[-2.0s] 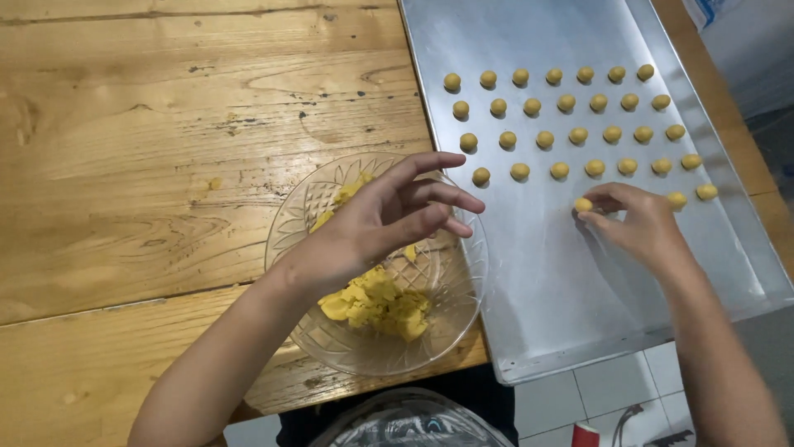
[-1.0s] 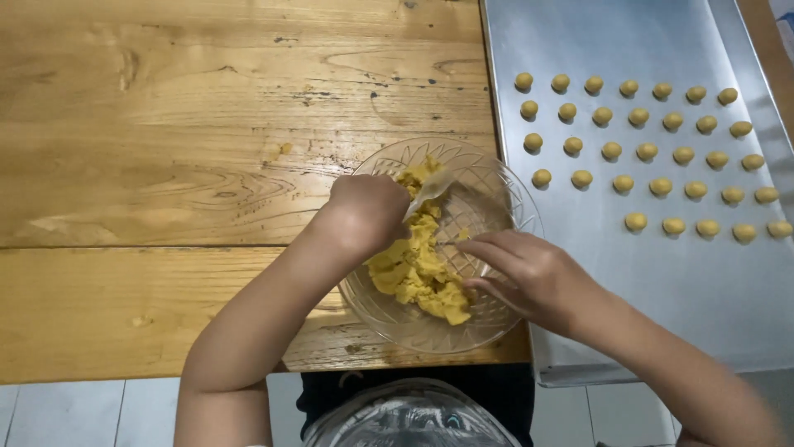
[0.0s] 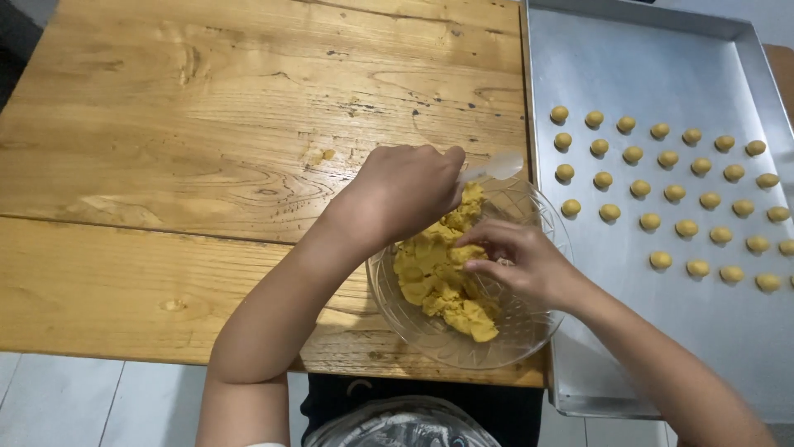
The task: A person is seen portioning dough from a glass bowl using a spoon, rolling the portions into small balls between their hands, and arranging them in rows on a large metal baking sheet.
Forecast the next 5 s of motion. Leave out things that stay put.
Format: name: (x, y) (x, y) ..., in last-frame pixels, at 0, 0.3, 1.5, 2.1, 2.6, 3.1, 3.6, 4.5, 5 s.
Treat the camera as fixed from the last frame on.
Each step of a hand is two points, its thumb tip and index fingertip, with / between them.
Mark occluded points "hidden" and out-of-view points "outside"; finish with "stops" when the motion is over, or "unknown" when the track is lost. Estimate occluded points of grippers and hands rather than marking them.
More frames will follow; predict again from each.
translucent white plastic spoon: (489, 170) (504, 162) (530, 140) (522, 142) (518, 147) (516, 144) (500, 136) (516, 190) (522, 200)
small yellow dough ball: (469, 255) (481, 247) (532, 212) (529, 211) (523, 212) (520, 221) (520, 211) (542, 192) (554, 201)
left hand: (455, 184)/(441, 179) (471, 181)/(448, 176) (478, 168)/(465, 160) (473, 165)/(463, 157) (472, 168)/(461, 162) (477, 172)/(459, 163) (461, 167)/(451, 157) (483, 199)/(473, 204) (491, 210)/(483, 212)
right hand: (470, 267)/(458, 245) (447, 257)/(444, 248) (523, 217)/(511, 204) (519, 233)/(511, 193) (519, 229)/(506, 198) (515, 223)/(509, 206) (520, 217)/(516, 192) (551, 199)/(555, 178) (549, 207)/(533, 181)

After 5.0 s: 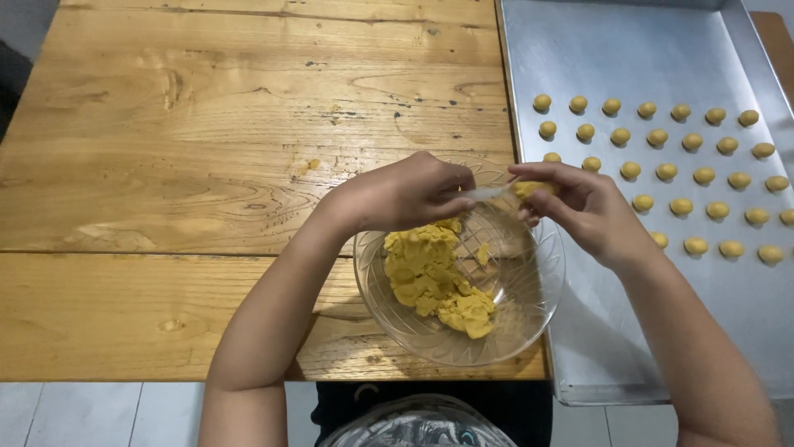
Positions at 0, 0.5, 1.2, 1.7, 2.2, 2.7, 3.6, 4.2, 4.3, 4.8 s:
translucent white plastic spoon: (501, 191) (505, 193) (508, 182) (511, 190) (488, 192) (493, 193) (506, 195) (465, 233) (454, 246) (383, 228)
small yellow dough ball: (533, 190) (540, 189) (539, 177) (541, 188) (519, 189) (527, 191) (539, 185) (560, 169) (558, 171) (479, 222)
left hand: (471, 204)/(465, 207) (476, 208)/(474, 209) (476, 205)/(467, 210) (469, 214)/(470, 215) (451, 205)/(445, 216) (452, 205)/(450, 215) (479, 212)/(476, 204) (433, 229)/(434, 225) (429, 234)/(436, 216) (544, 217)/(552, 128)
right hand: (530, 196)/(513, 171) (525, 190)/(517, 179) (561, 174)/(533, 157) (570, 157)/(546, 168) (548, 185)/(527, 174) (548, 200)/(531, 187) (541, 192)/(537, 164) (554, 180)/(559, 151) (548, 181)/(558, 164) (487, 221)/(484, 213)

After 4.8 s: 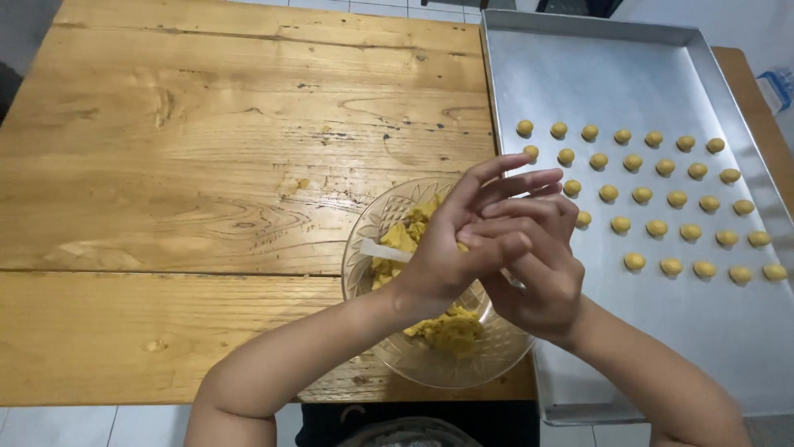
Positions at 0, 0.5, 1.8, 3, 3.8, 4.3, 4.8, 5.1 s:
left hand: (524, 246)/(532, 160) (462, 177)/(496, 151) (449, 205)/(522, 164) (454, 184)/(506, 159) (437, 269)/(475, 166) (422, 164)/(516, 164) (461, 184)/(536, 179) (505, 240)/(536, 203)
right hand: (471, 246)/(469, 238) (420, 313)/(474, 193) (427, 298)/(367, 168) (423, 314)/(382, 190) (428, 321)/(386, 214) (420, 366)/(363, 270) (424, 331)/(391, 223) (427, 331)/(382, 218)

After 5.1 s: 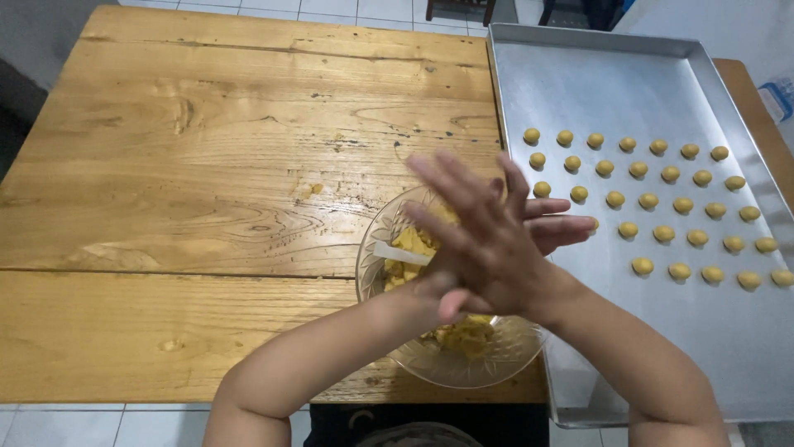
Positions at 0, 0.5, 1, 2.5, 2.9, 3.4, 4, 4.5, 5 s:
small yellow dough ball: hidden (459, 220) (521, 218) (520, 233) (519, 240) (512, 244) (511, 246) (517, 248) (517, 248)
left hand: (522, 239)/(550, 204) (455, 148)/(524, 158) (516, 221)/(545, 195) (516, 239)/(542, 197) (519, 258)/(546, 194) (516, 267)/(542, 196) (515, 271)/(544, 197) (516, 262)/(544, 198) (517, 267)/(539, 206)
right hand: (447, 327)/(402, 218) (454, 232)/(458, 211) (501, 225)/(543, 193) (508, 232)/(534, 207) (489, 262)/(511, 203) (489, 243)/(507, 209) (488, 251)/(513, 201) (496, 241)/(500, 218) (490, 243)/(501, 229)

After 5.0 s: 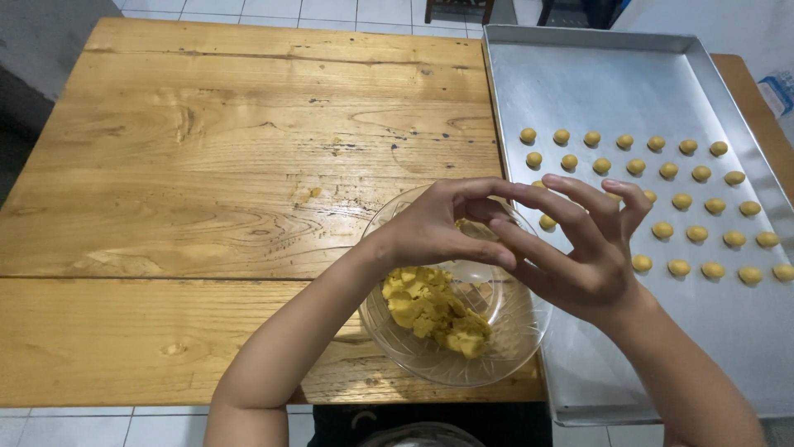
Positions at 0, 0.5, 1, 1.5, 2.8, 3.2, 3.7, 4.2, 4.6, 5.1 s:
translucent white plastic spoon: (457, 269) (457, 269) (457, 269) (457, 269) (471, 200) (472, 209) stops
small yellow dough ball: (511, 247) (511, 247) (511, 248) (639, 235) (601, 259) stops
left hand: (512, 266)/(534, 205) (510, 261)/(535, 203) (515, 269)/(543, 201) (455, 281)/(476, 245) (431, 239)/(421, 217) (430, 239)/(424, 222) (433, 241)/(430, 217) stops
right hand: (486, 242)/(496, 228) (483, 246)/(496, 221) (513, 262)/(500, 227) (634, 255)/(633, 229) (490, 281)/(486, 264) (474, 279)/(463, 254) (443, 278)/(429, 274) (490, 260)/(477, 246) (486, 282)/(472, 265) (458, 309)/(462, 303)

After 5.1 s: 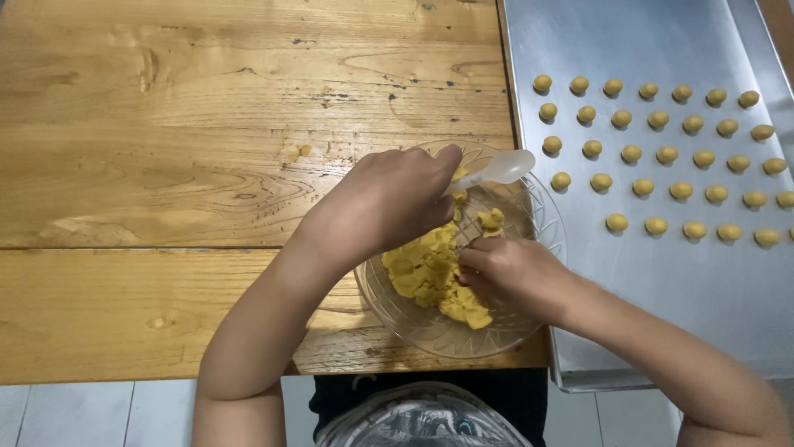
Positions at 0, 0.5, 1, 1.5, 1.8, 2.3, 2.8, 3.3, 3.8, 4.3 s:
translucent white plastic spoon: (489, 173) (482, 171) (478, 165) (478, 165) (477, 163) (480, 147) (479, 151) (478, 145) (475, 143) (423, 168)
small lump of yellow dough: (491, 220) (491, 220) hidden hidden hidden (492, 223) (492, 220) (493, 217) (494, 214) (513, 203)
left hand: (442, 201)/(437, 177) (439, 201)/(434, 178) (434, 196)/(428, 170) (437, 191)/(433, 162) (437, 196)/(433, 165) (438, 182)/(428, 162) (435, 184)/(429, 164) (442, 177)/(434, 154) (450, 183)/(459, 159) (403, 216)/(418, 194)
right hand: (464, 276)/(468, 269) (485, 269)/(477, 262) (451, 233)/(449, 231) (464, 229)/(451, 228) (458, 221)/(448, 217) (496, 203)/(484, 195) (496, 247)/(486, 221) (498, 245)/(484, 230) (490, 221)/(464, 205) (511, 207)/(487, 195)

